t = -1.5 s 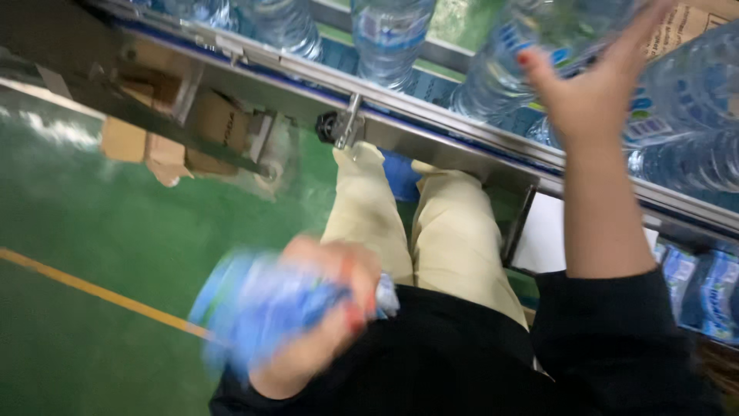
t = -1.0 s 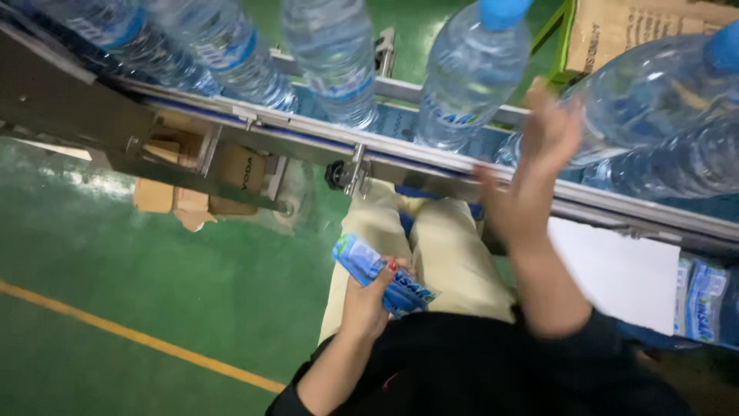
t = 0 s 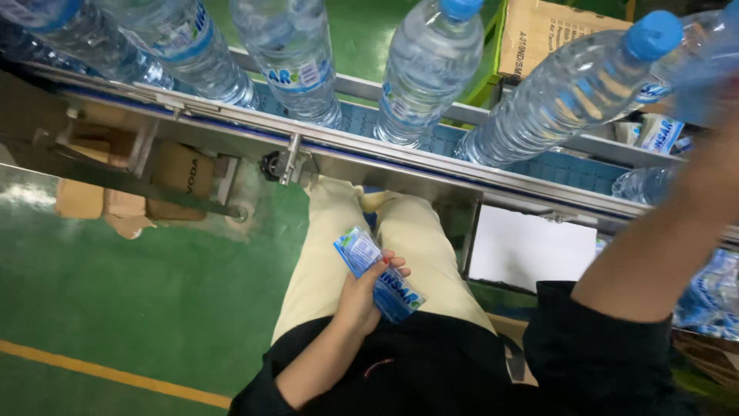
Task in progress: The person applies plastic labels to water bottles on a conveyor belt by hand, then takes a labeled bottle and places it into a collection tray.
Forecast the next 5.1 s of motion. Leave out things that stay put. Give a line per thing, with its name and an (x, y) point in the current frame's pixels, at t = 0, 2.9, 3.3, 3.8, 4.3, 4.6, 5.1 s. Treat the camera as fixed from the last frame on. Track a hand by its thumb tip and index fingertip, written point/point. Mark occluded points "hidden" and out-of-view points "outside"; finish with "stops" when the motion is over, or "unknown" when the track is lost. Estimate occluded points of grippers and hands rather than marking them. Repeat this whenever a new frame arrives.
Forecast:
bunch of blue plastic labels: (379, 274) (334, 315) (405, 326) (451, 299) (458, 317) (456, 326) (444, 344)
clear water bottle with blue cap: (560, 98) (421, 310) (457, 327) (477, 280) (475, 284) (477, 290) (465, 305)
left hand: (385, 263)/(390, 255) (422, 370)/(391, 248) (463, 377)/(435, 283) (483, 335)/(448, 253) (463, 335)/(459, 274) (461, 344)/(459, 287) (449, 355)/(455, 310)
right hand: (731, 90)/(721, 75) (652, 139)/outside (577, 136)/(735, 128) (468, 301)/(503, 238) (505, 302)/(489, 240) (516, 298)/(494, 253) (525, 308)/(488, 272)

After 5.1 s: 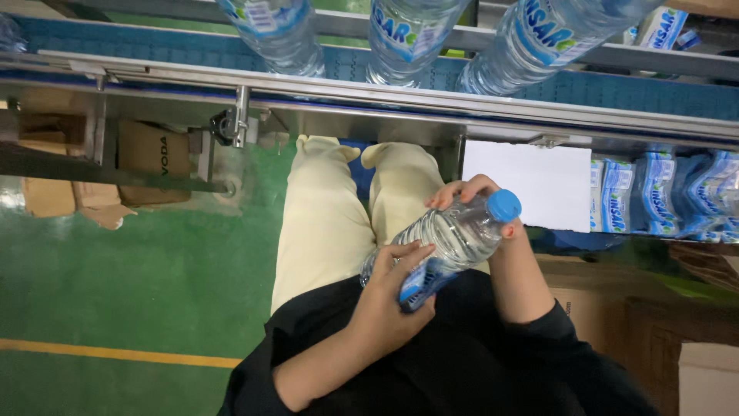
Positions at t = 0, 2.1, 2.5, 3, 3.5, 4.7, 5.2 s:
bunch of blue plastic labels: (423, 282) (354, 218) (354, 217) (349, 222) (340, 216) (312, 213) (304, 215)
clear water bottle with blue cap: (445, 240) outside outside outside outside stops
blue plastic sleeve label: hidden hidden hidden hidden (346, 227) outside outside
left hand: (430, 292)/(431, 246) (364, 209)/(370, 197) (364, 207)/(366, 196) (364, 209)/(364, 206) (352, 196)/(349, 197) (317, 196)/(317, 185) (308, 203)/(310, 189)
right hand: (503, 233)/(462, 201) outside outside outside (369, 213)/(368, 202) outside outside

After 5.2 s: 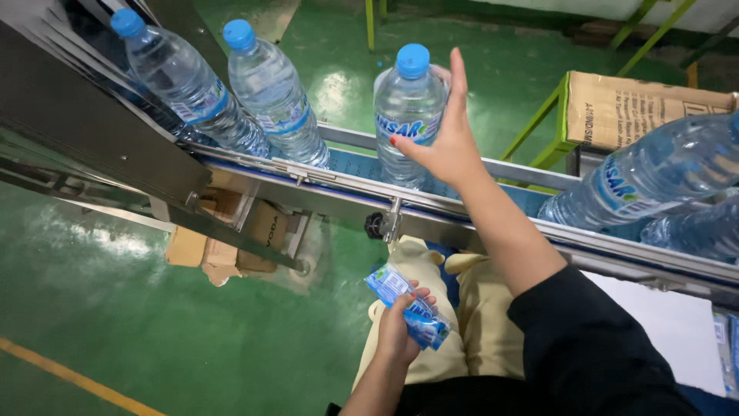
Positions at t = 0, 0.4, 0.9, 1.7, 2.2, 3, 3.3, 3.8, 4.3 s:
bunch of blue plastic labels: (406, 306) (403, 305) (443, 307) (463, 329) (447, 329) (440, 323) (439, 322) (428, 317) (479, 318)
blue plastic sleeve label: (408, 125) (377, 141) (369, 128) (369, 128) (369, 128) (369, 128) (369, 128) (369, 128) hidden
blue plastic sleeve label: hidden hidden hidden (501, 317) outside (575, 139) (522, 155) (483, 145) (483, 145)
left hand: (414, 295)/(415, 283) (411, 293)/(408, 287) (459, 296)/(452, 292) (480, 316)/(472, 310) (459, 320)/(457, 313) (451, 316)/(450, 308) (448, 319)/(448, 307) (442, 309)/(438, 304) (491, 313)/(485, 307)
right hand: (393, 135)/(458, 54) (372, 156)/(427, 79) (472, 312)/(472, 304) (527, 326)/(524, 316) outside (519, 150)/(600, 71) (479, 169)/(580, 93) (471, 238)/(498, 192) (512, 327)/(511, 320)

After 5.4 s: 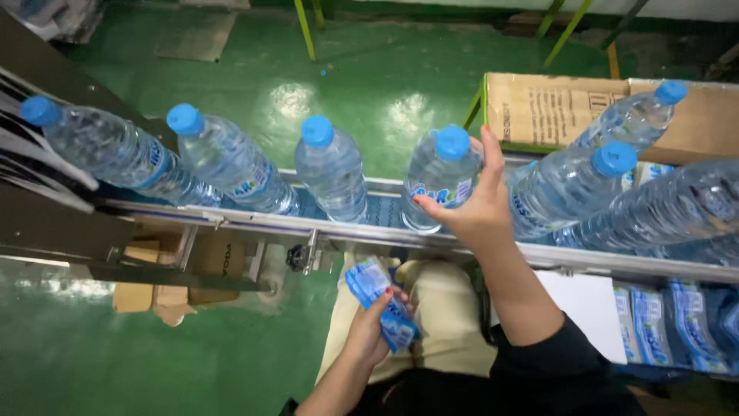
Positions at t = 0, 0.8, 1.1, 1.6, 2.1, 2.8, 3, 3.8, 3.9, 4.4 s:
bunch of blue plastic labels: (382, 304) (423, 298) (442, 302) (423, 307) (411, 303) (403, 308) (398, 308) (392, 303) (407, 303) (419, 289)
blue plastic sleeve label: (441, 192) (375, 196) (375, 196) (375, 196) hidden hidden hidden hidden hidden hidden
blue plastic sleeve label: hidden hidden (464, 303) (438, 305) (602, 165) (406, 225) (387, 231) (461, 224) stops
blue plastic sleeve label: hidden hidden hidden hidden hidden hidden hidden (407, 309) (430, 311) (461, 314)
left hand: (391, 293)/(397, 291) (436, 291)/(433, 288) (456, 298)/(454, 289) (438, 297)/(431, 289) (415, 291)/(416, 285) (406, 297)/(407, 289) (402, 298)/(405, 289) (407, 291)/(404, 288) (422, 291)/(421, 288) (441, 283)/(422, 285)
right hand: (420, 200)/(488, 131) (451, 310)/(454, 303) (471, 314)/(472, 306) (465, 312)/(466, 303) (605, 165)/(613, 169) (451, 176)/(520, 116) (417, 192)/(483, 121) (409, 319)/(418, 300) (433, 320)/(435, 307) (491, 297)/(471, 292)

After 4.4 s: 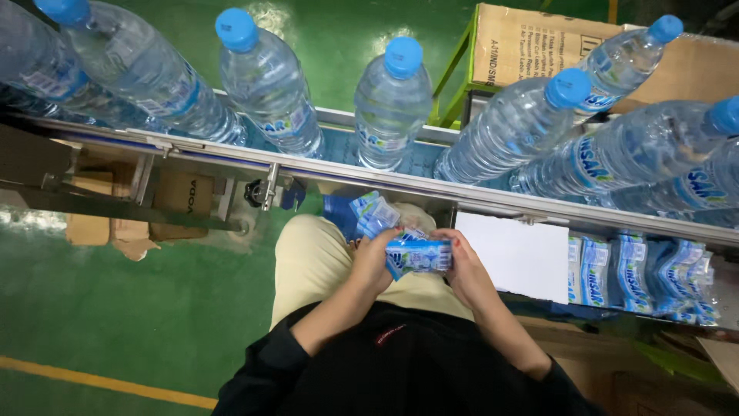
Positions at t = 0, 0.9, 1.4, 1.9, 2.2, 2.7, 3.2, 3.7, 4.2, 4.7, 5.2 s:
bunch of blue plastic labels: (383, 231) (365, 251) (352, 254) (349, 245) (343, 248) (332, 248) (386, 273) (389, 283) (361, 249) (371, 230) (347, 218)
blue plastic sleeve label: (418, 254) (482, 210) (334, 107) (305, 116) (285, 129) (248, 122) (248, 122) (248, 122) (248, 122) hidden hidden
blue plastic sleeve label: hidden hidden hidden hidden hidden hidden (476, 231) (569, 141) (489, 152) (416, 173) (416, 173)
blue plastic sleeve label: hidden hidden hidden hidden hidden hidden hidden hidden (361, 282) (370, 266) (441, 282)
left hand: (405, 226)/(387, 228) (371, 234)/(369, 228) (353, 235)/(353, 230) (348, 232)/(350, 229) (343, 235)/(343, 233) (344, 230)/(339, 229) (393, 264)/(396, 250) (387, 284)/(403, 283) (356, 243)/(373, 237) (365, 221)/(382, 213) (366, 208)/(373, 208)
right hand: (451, 240)/(432, 235) (516, 203)/(513, 201) (392, 113)/(455, 35) (338, 120)/(413, 33) (314, 128)/(378, 38) (347, 238)/(354, 201) (508, 219)/(499, 217) (585, 106)/(625, 100) (505, 129)/(600, 77) (457, 192)/(499, 157) (447, 239)/(440, 234)

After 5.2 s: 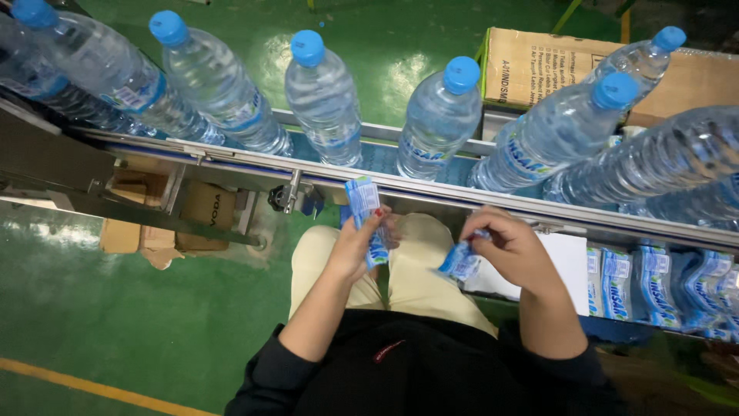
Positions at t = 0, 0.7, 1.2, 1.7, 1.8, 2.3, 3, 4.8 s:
bunch of blue plastic labels: (367, 222) (379, 231) (385, 246) (376, 247) (375, 249) (400, 244) hidden hidden
blue plastic sleeve label: (462, 260) (431, 231) (707, 157) (567, 118) (533, 132) (496, 110) (496, 110) hidden
blue plastic sleeve label: hidden hidden hidden hidden hidden (404, 248) (554, 248) hidden
left hand: (386, 212)/(392, 213) (412, 227)/(404, 226) (384, 230)/(402, 222) (377, 232)/(393, 222) (379, 233)/(395, 223) (401, 233)/(412, 224) (424, 254)/(438, 245) outside
right hand: (465, 240)/(459, 235) (439, 254)/(443, 225) (705, 183)/(706, 180) (518, 133)/(624, 81) (490, 145)/(599, 94) (425, 267)/(438, 242) (594, 264)/(594, 264) (551, 204)/(594, 184)

